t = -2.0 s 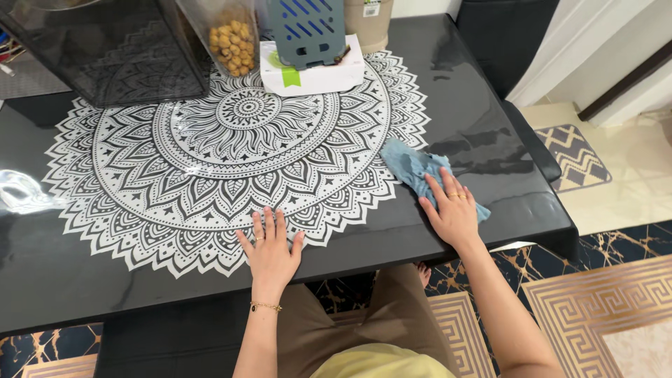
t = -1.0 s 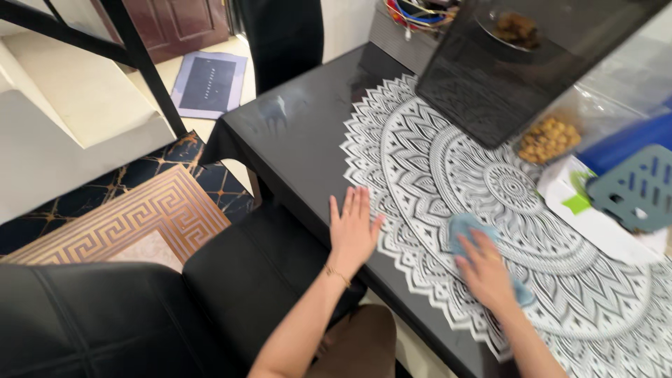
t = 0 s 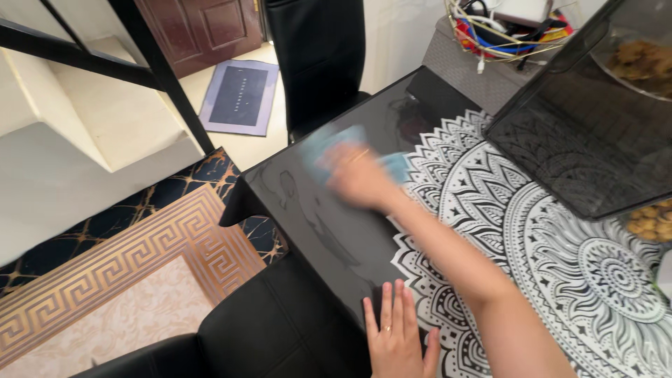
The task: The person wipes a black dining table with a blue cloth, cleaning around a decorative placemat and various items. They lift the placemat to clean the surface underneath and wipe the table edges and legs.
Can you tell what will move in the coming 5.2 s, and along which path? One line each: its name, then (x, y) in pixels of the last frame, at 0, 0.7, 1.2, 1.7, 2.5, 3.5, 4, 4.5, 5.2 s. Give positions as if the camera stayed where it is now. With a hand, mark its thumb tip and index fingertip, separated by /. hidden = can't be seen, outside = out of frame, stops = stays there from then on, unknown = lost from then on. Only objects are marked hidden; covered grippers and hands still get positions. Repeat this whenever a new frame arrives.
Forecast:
blue cleaning cloth: (349, 163) (449, 168) (529, 266) outside outside outside outside outside outside
left hand: (435, 333)/(405, 292) (433, 327)/(401, 286) (453, 330)/(420, 286) (433, 322)/(408, 284) (505, 372)/(482, 329) unknown
right hand: (337, 181)/(328, 163) (426, 173)/(431, 161) (520, 272)/(522, 260) outside outside outside outside outside outside

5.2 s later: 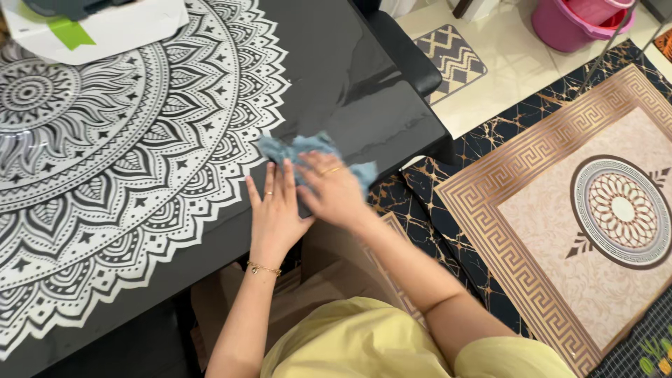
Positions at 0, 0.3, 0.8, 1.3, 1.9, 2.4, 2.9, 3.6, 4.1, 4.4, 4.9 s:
blue cleaning cloth: (317, 165) (400, 125) (205, 206) outside hidden outside outside outside outside outside (180, 374)
left hand: (319, 210)/(287, 159) (335, 218)/(306, 165) (216, 255)/(178, 243) outside outside outside (112, 371)/outside outside outside outside outside
right hand: (310, 187)/(309, 164) (382, 130)/(392, 115) (199, 230)/(184, 217) outside unknown

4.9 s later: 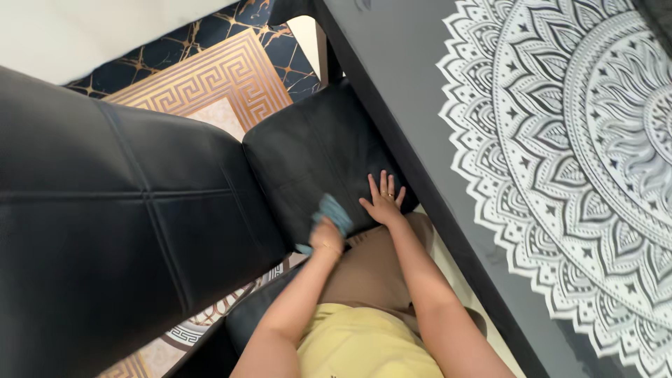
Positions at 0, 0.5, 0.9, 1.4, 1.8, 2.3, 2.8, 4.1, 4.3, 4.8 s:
blue cleaning cloth: (329, 220) (472, 295) outside outside outside outside (610, 347) outside outside outside
left hand: (327, 220)/(319, 214) (453, 290)/(482, 251) outside outside (616, 323)/(635, 284) (580, 304)/(597, 265) (566, 288)/(595, 262) (590, 350)/(613, 317) outside (554, 372)/(570, 368)
right hand: (359, 201)/(369, 179) (487, 316)/(483, 308) outside outside outside outside (553, 335)/(581, 316) outside outside outside

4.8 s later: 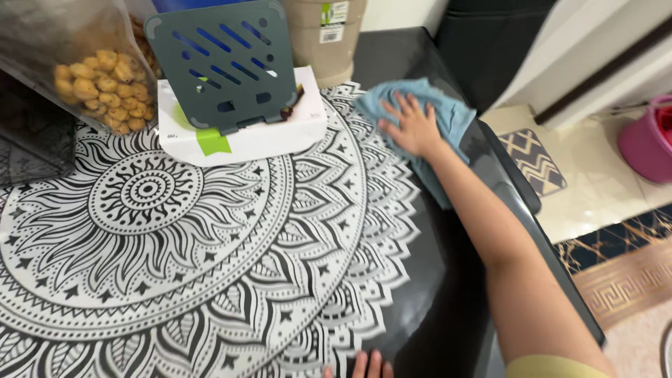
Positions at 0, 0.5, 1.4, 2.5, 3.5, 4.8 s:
blue cleaning cloth: (418, 124) (420, 85) (281, 341) outside (137, 299) (293, 310)
right hand: (381, 127)/(382, 102) (384, 73)/(395, 54) outside/(257, 372) (349, 334)/(347, 326) (401, 318)/(400, 317) (250, 354)/(227, 297)

